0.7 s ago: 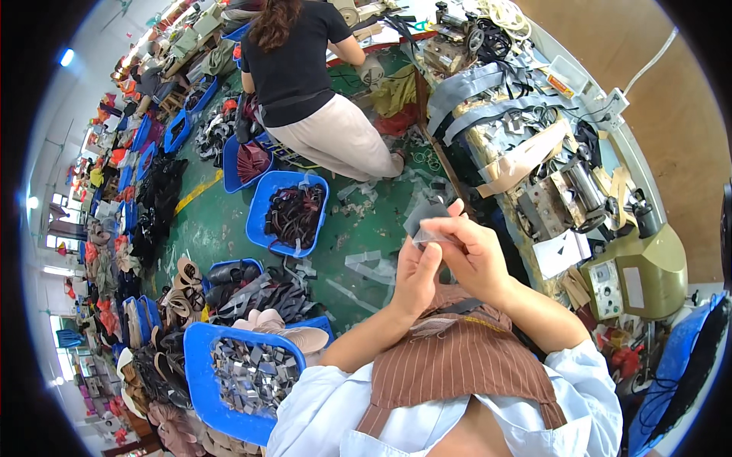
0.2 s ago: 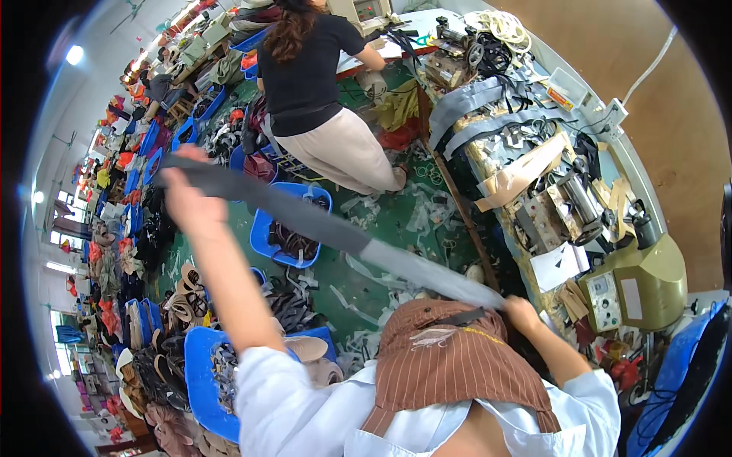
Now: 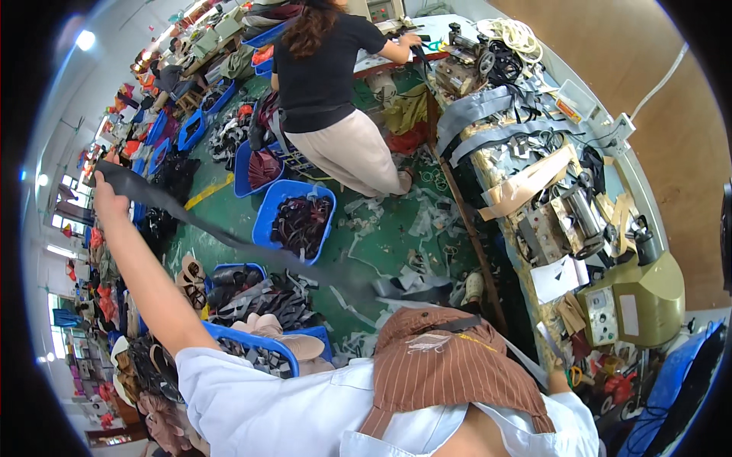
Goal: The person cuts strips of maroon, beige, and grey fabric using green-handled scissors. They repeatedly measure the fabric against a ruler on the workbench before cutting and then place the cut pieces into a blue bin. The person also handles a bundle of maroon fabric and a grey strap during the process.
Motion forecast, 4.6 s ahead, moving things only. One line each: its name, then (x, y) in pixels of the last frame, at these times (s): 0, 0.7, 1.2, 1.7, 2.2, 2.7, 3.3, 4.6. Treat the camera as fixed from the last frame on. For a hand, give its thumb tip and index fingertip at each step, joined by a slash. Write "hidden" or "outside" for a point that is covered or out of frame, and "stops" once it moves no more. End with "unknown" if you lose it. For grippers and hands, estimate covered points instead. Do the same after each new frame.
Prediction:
dark grey fabric strap: (257, 251) (426, 260) (445, 272) (421, 275) (386, 273) (441, 263) (472, 258) (509, 281)
left hand: (98, 169)/(111, 154) (419, 243)/(446, 240) (430, 238)/(465, 247) (360, 168)/(399, 167) (307, 147)/(344, 148) (423, 228)/(456, 235) (452, 243)/(470, 203) (472, 195)/(487, 196)
right hand: (549, 384)/(551, 384) (444, 244)/(435, 226) (472, 259)/(473, 252) (469, 363)/(460, 358) (516, 324)/(512, 320) (471, 244)/(475, 242) (510, 234)/(510, 226) (552, 356)/(555, 351)

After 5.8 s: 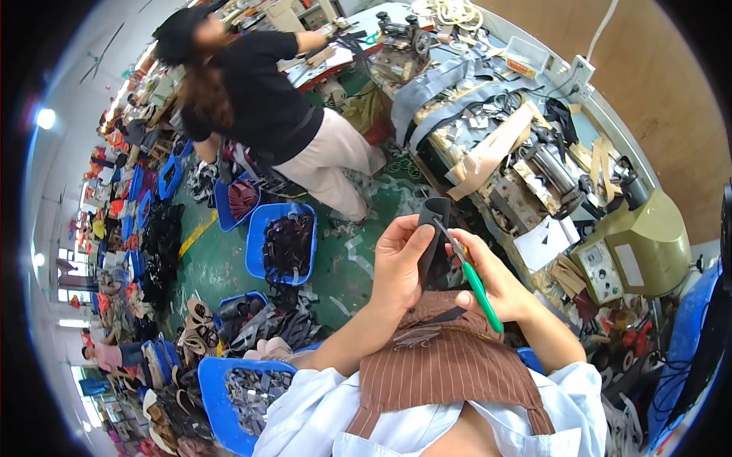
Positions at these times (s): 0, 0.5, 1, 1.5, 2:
dark grey fabric strap: (432, 238) (394, 272) (379, 310) (412, 265) (415, 245)
green-handled scissors: (469, 272) (419, 284) (524, 289) (557, 244) (557, 244)
left hand: (424, 229)/(425, 220) (393, 251)/(395, 247) (270, 361)/(292, 296) (399, 244)/(392, 221) (398, 209)/(396, 185)
right hand: (452, 305)/(452, 232) (412, 300)/(418, 265) (514, 290)/(530, 281) (480, 263)/(479, 229) (408, 285)/(395, 235)

